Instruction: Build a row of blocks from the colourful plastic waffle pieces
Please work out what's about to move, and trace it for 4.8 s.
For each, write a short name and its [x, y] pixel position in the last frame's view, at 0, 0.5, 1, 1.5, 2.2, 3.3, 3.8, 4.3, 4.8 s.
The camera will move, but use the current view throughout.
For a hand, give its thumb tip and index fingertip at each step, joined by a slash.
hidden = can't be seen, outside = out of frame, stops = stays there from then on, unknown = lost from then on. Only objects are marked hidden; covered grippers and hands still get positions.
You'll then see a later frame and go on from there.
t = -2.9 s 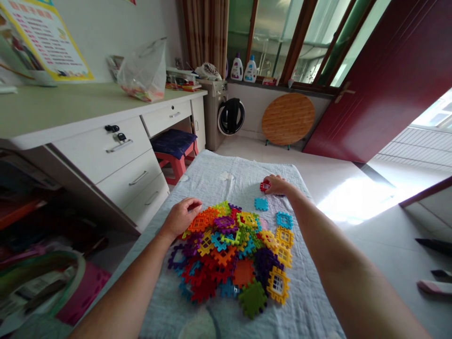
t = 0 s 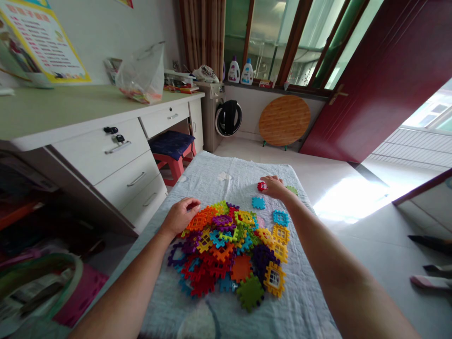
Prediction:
light blue window waffle piece: [280, 218] [280, 218] [280, 218] [281, 218] [279, 214] [259, 200] [251, 181] stops
light blue solid waffle piece: [258, 202] [258, 202] [258, 202] [258, 202] [258, 202] [257, 203] [251, 182] hidden hidden
right hand: [262, 191]/[260, 183] [262, 192]/[259, 181] [263, 192]/[261, 177] [283, 227]/[278, 213] [276, 221]/[278, 214] [259, 210]/[256, 200] [251, 188]/[250, 177] [250, 186]/[251, 178] [252, 190]/[249, 181]

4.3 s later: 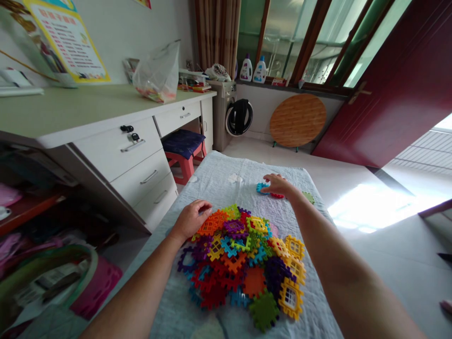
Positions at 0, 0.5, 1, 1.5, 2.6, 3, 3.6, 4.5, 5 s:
yellow window waffle piece: [295, 248] [295, 248] [295, 248] [295, 248] [272, 216] [279, 224] stops
yellow window waffle piece: [279, 248] [279, 248] [279, 248] [279, 248] [279, 248] [279, 248] [284, 238] [281, 221] [278, 222]
right hand: [262, 190]/[263, 181] [263, 194]/[261, 184] [277, 197]/[274, 186] [277, 197]/[273, 187] [274, 215]/[270, 214] [281, 220]/[283, 207] [280, 248]/[275, 232] [284, 230]/[273, 214] [282, 233]/[273, 219]

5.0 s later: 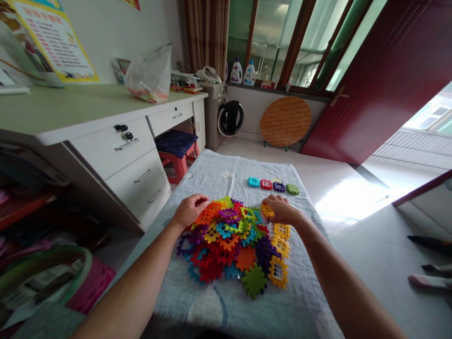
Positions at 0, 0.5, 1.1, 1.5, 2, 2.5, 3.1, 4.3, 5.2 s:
yellow window waffle piece: [267, 212] [248, 183] hidden hidden hidden hidden hidden hidden hidden
yellow window waffle piece: [267, 210] [248, 182] [243, 183] stops
yellow waffle piece: [282, 231] [282, 231] [282, 231] [282, 231] [282, 231] [281, 229] [284, 224] [280, 214] [279, 219]
right hand: [271, 219]/[263, 208] [248, 188]/[246, 178] [243, 180]/[242, 172] [240, 186]/[240, 178] [250, 175]/[250, 166] [284, 231]/[278, 216] [284, 217]/[282, 212] [281, 212]/[277, 216] [280, 250]/[277, 236]

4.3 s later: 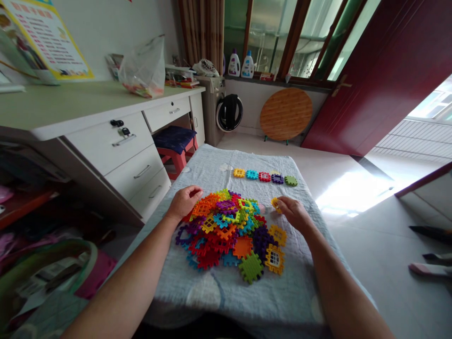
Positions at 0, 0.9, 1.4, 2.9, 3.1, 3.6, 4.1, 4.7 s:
yellow waffle piece: [277, 204] [275, 209] [275, 209] [278, 211] [277, 211] [277, 211] [249, 177] [237, 173]
yellow waffle piece: [278, 234] [276, 232] [275, 223] [278, 209] [277, 209] [276, 209] [248, 174] [236, 171]
right hand: [277, 202]/[274, 206] [276, 239]/[274, 226] [278, 219]/[277, 217] [274, 215]/[281, 207] [274, 214]/[281, 208] [277, 217]/[282, 211] [249, 182]/[248, 172] [237, 178]/[239, 169]

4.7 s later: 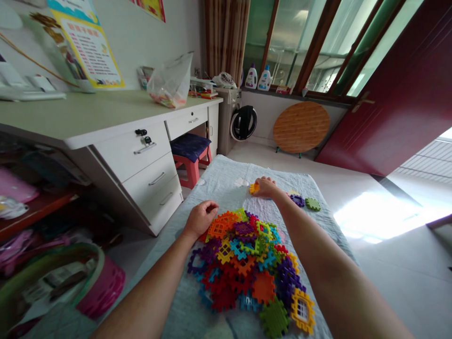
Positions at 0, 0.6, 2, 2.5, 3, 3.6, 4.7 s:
left hand: [217, 209]/[218, 209] [217, 209]/[218, 209] [226, 220]/[227, 217] [224, 221]/[228, 209] [233, 223]/[240, 217] [217, 206]/[220, 204] [228, 230]/[230, 216]

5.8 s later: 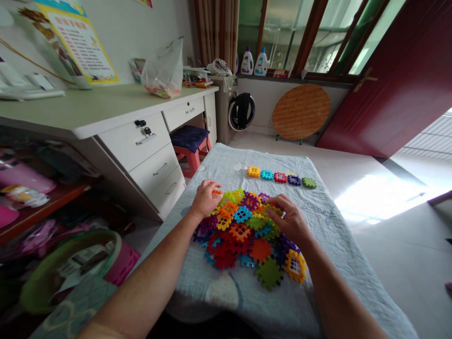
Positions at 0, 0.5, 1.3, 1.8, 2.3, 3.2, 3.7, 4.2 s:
orange waffle piece: [216, 193] [218, 196] [213, 194] [222, 187] [224, 191] [220, 201] [221, 202] [207, 186]
left hand: [220, 194]/[222, 188] [229, 200]/[229, 198] [216, 199]/[213, 187] [223, 187]/[224, 183] [230, 194]/[230, 188] [232, 204]/[230, 197] [229, 211]/[230, 197] [214, 189]/[211, 188]
right hand: [267, 210]/[266, 206] [272, 205]/[268, 202] [274, 203]/[269, 203] [267, 208]/[264, 207] [262, 209]/[260, 208] [267, 205]/[265, 205] stops

